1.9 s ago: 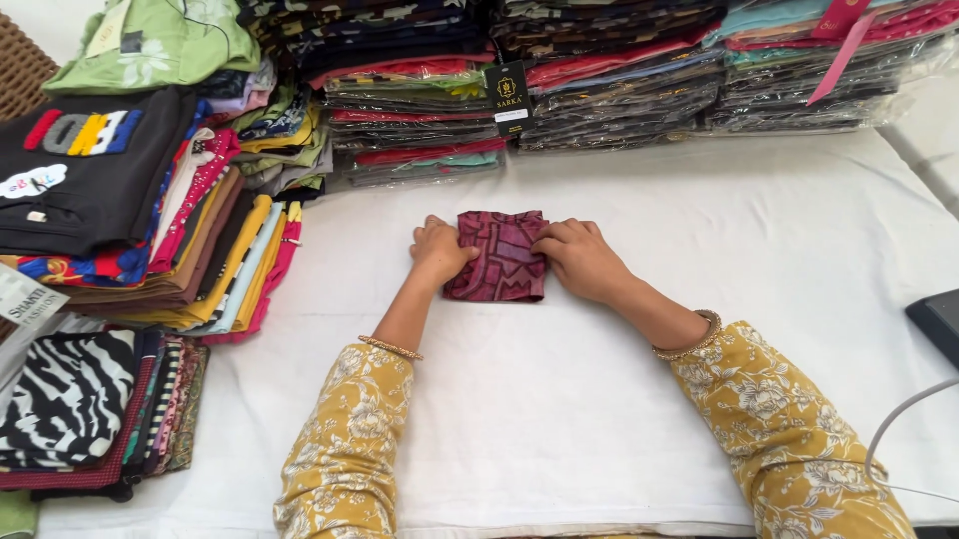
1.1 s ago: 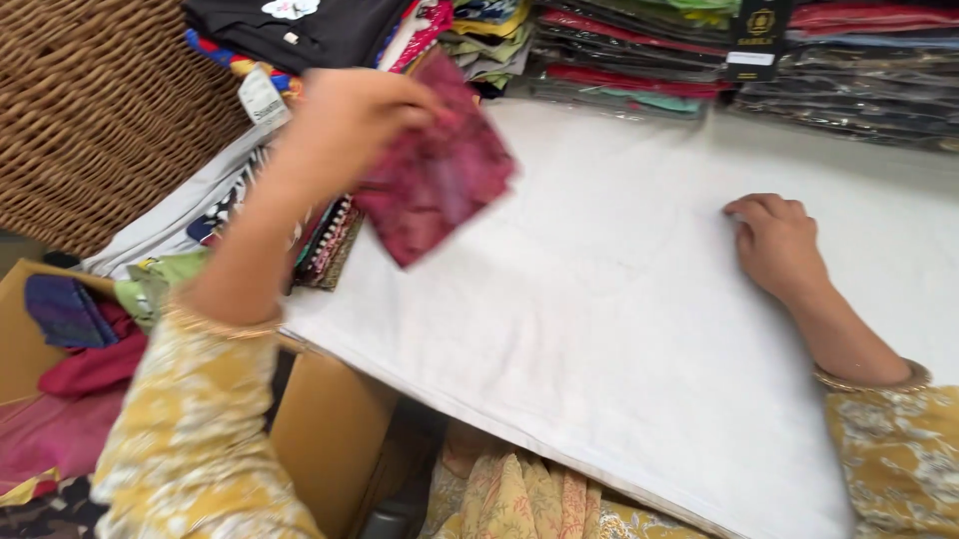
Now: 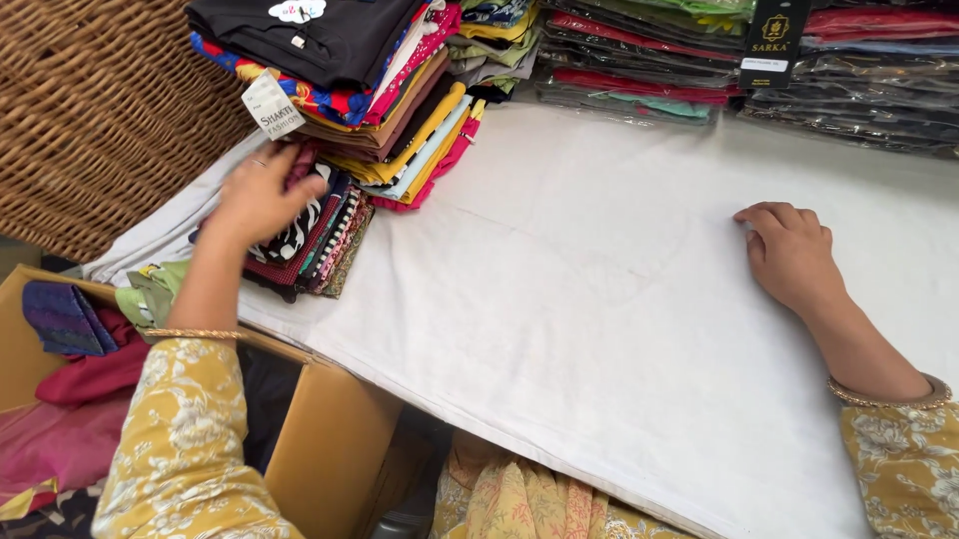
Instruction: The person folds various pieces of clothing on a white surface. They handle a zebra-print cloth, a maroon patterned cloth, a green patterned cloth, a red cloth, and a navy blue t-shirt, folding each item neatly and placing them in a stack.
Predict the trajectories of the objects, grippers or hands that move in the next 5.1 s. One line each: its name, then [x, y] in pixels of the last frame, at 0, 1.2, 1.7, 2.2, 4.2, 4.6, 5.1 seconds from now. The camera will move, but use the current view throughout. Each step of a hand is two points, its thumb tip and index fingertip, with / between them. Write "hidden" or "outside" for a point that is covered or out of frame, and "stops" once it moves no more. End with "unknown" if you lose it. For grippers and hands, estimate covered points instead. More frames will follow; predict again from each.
maroon patterned cloth: [297, 165] [287, 208] stops
green patterned cloth: [153, 293] [277, 289] [780, 311] outside [820, 258] [833, 265] [832, 260]
red satin cloth: hidden hidden hidden hidden hidden [430, 278] [512, 225]
navy blue printed t-shirt: [267, 401] [267, 401] hidden hidden hidden [375, 335] [390, 284]
left hand: [317, 178]/[303, 148] [276, 247]/[275, 233] [449, 249]/[495, 195] unknown
right hand: [755, 237]/[740, 220] [716, 236]/[707, 217] [880, 189]/[872, 177] outside [856, 217]/[849, 200] [884, 210]/[880, 188] outside/[940, 144]

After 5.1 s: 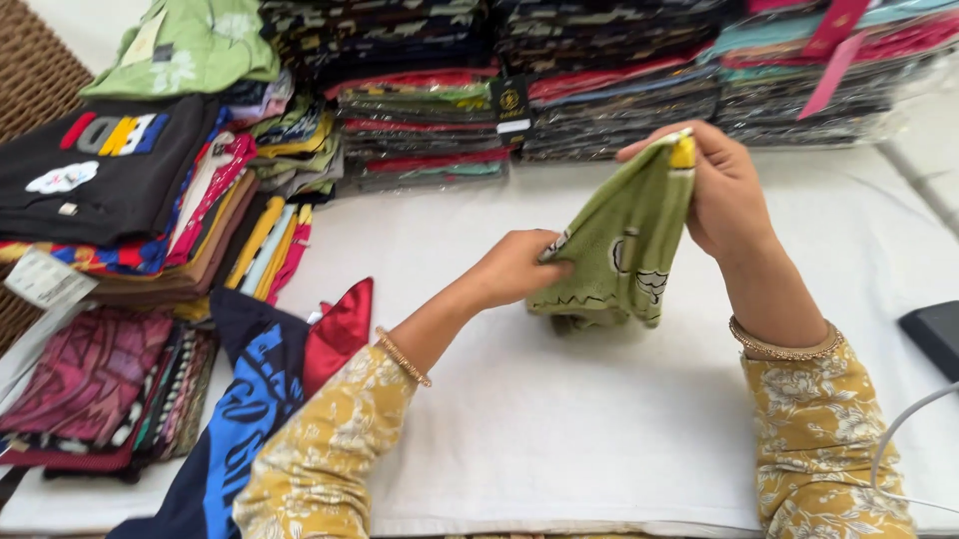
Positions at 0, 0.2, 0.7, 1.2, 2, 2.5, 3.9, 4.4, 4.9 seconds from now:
green patterned cloth: [617, 247] [605, 236] [518, 283] [519, 276] [562, 183] [581, 217] [582, 280] stops
left hand: [567, 266]/[570, 230] [498, 211]/[506, 209] [414, 186]/[421, 176] [425, 166]/[429, 157] [397, 158]/[408, 149] [410, 246]/[414, 250] [429, 229]/[427, 222] [418, 224]/[415, 211] [413, 230]/[414, 224]
right hand: [670, 145]/[642, 153] [712, 124]/[705, 130] [620, 195]/[612, 175] [607, 272]/[598, 258] [742, 137]/[744, 120] [764, 238]/[746, 225] [716, 208]/[723, 198] [719, 202]/[722, 193] [710, 200]/[712, 195]

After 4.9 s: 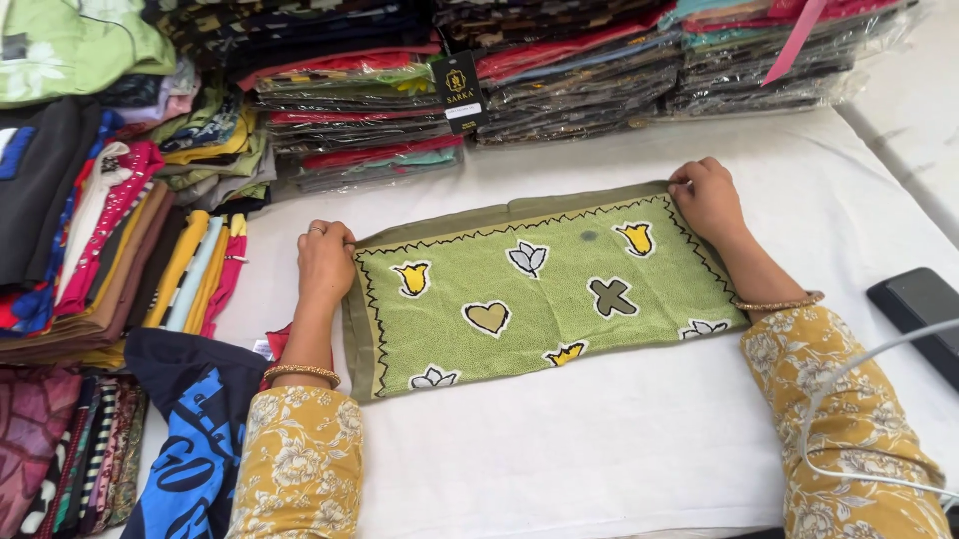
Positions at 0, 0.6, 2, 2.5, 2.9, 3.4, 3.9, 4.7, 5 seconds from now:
green patterned cloth: [539, 287] [541, 279] [517, 176] [518, 304] [517, 302] [519, 297] [521, 287] [520, 230] [528, 228]
left hand: [349, 247]/[349, 239] [350, 242]/[344, 231] [304, 226]/[313, 228] [316, 353]/[316, 363] [331, 299]/[334, 291] [340, 274]/[338, 271] [338, 280]/[337, 275] [304, 240]/[296, 231] [298, 225]/[291, 222]
right hand: [672, 186]/[675, 180] [674, 176]/[675, 166] [766, 170]/[763, 164] [746, 319]/[739, 319] [712, 270]/[708, 260] [692, 241]/[690, 237] [705, 232]/[699, 227] [758, 174]/[758, 165] [769, 168]/[770, 160]

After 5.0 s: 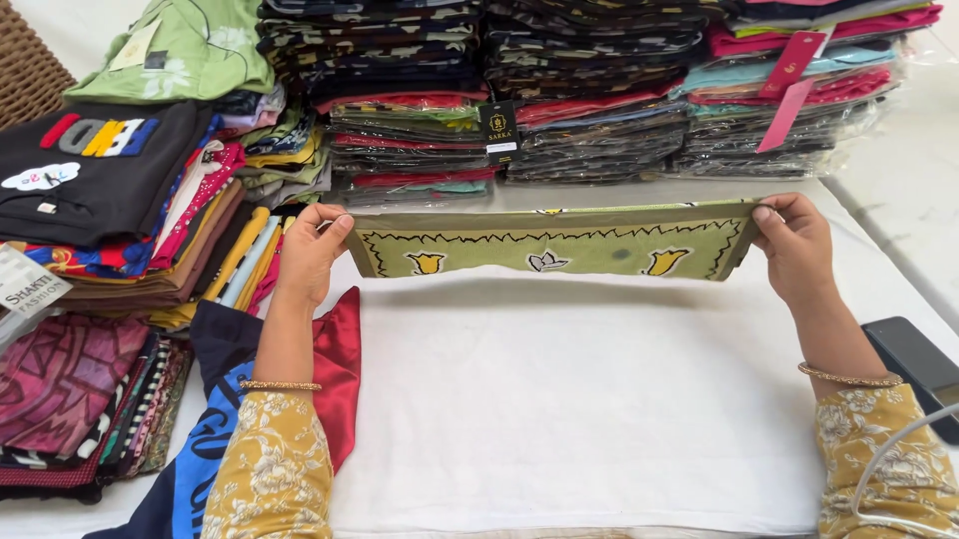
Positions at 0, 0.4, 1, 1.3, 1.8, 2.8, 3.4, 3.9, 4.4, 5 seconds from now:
green patterned cloth: [548, 243] [575, 264] [561, 278] [515, 274] [472, 279] [469, 270] [435, 278] [422, 275] [347, 246] [73, 366]
red satin cloth: [337, 371] [337, 371] [337, 371] [337, 371] [337, 371] [337, 371] [337, 371] [337, 371] [494, 256] [595, 270]
left hand: [349, 220]/[343, 216] [387, 233]/[378, 229] [418, 254]/[407, 239] [420, 250]/[409, 236] [402, 233]/[403, 234] [404, 238]/[395, 223] [396, 233]/[392, 227] [413, 274]/[420, 223] [338, 242]/[356, 213] [34, 384]/[62, 344]
right hand: [759, 211]/[760, 204] [757, 220]/[766, 214] [710, 235]/[717, 227] [593, 202]/[597, 191] [430, 236]/[434, 227] [523, 236]/[535, 232] [473, 209]/[480, 215] [388, 414]/[354, 407] [528, 240]/[520, 231] [603, 256]/[600, 249]

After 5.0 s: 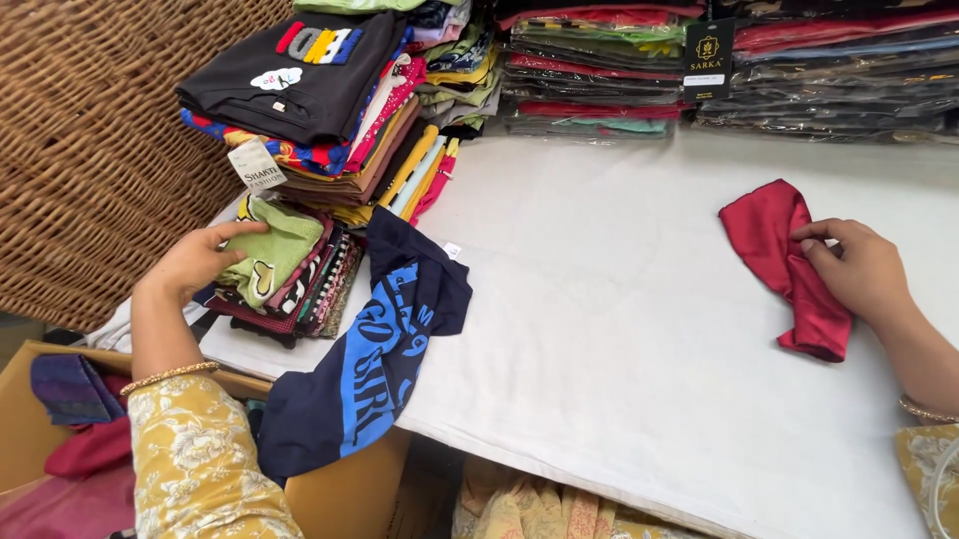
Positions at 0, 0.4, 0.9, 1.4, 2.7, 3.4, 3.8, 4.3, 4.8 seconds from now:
red satin cloth: [787, 262] [787, 257] [848, 242] [801, 240] [677, 272] [655, 273] [678, 323] [703, 215] [672, 258]
left hand: [249, 257]/[267, 229] [258, 236]/[268, 217] [344, 239]/[338, 193] [708, 273]/[755, 203] [647, 285]/[654, 274] [603, 261]/[609, 256] [650, 260]/[659, 257] [608, 246]/[618, 240] [574, 254]/[582, 246]
right hand: [805, 244]/[802, 235] [800, 235]/[797, 226] [908, 217]/[906, 199] [826, 200]/[823, 199] [748, 273]/[752, 214] [741, 288]/[740, 274] [764, 317]/[756, 307] [814, 286]/[805, 269] [773, 281]/[770, 272]

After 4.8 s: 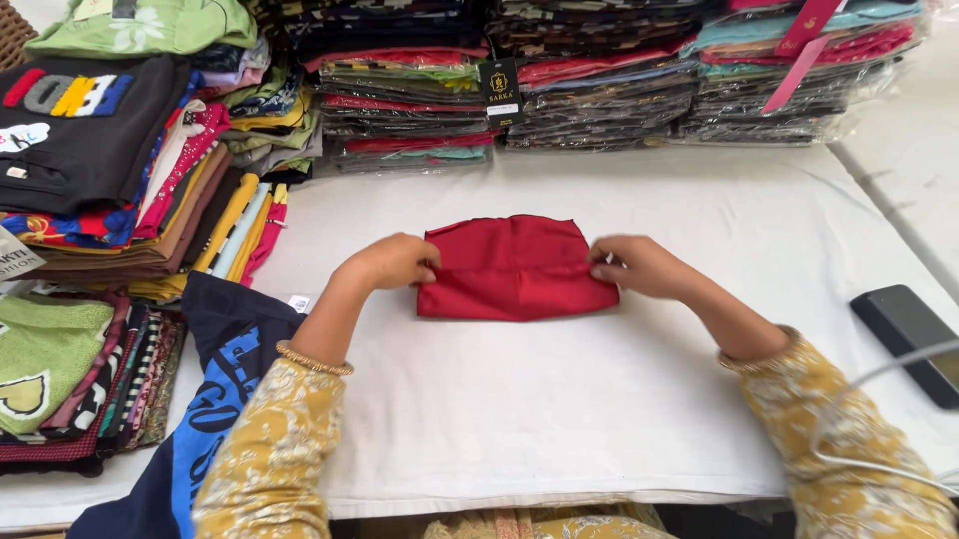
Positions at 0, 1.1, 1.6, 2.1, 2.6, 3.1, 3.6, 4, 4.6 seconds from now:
red satin cloth: [517, 269] [516, 247] [479, 246] [483, 241] [450, 226] [123, 189] [77, 307] [73, 326] [99, 327]
navy blue printed t-shirt: [222, 397] [222, 397] [222, 397] [222, 397] [222, 397] [226, 417] [373, 336] [517, 304] [542, 288]
left hand: [433, 284]/[439, 274] [508, 258]/[503, 227] [444, 202]/[441, 203] [449, 210]/[434, 232] [438, 196]/[427, 190] [89, 133]/[56, 61] [15, 288]/[40, 267] [34, 326]/[67, 298] [151, 312]/[121, 267]
right hand: [595, 271]/[591, 265] [572, 221]/[577, 217] [486, 220]/[494, 209] [465, 203]/[471, 213] [508, 205]/[505, 210] [298, 354]/[279, 302] [505, 233]/[500, 229] [638, 229]/[651, 228] [684, 185]/[688, 188]

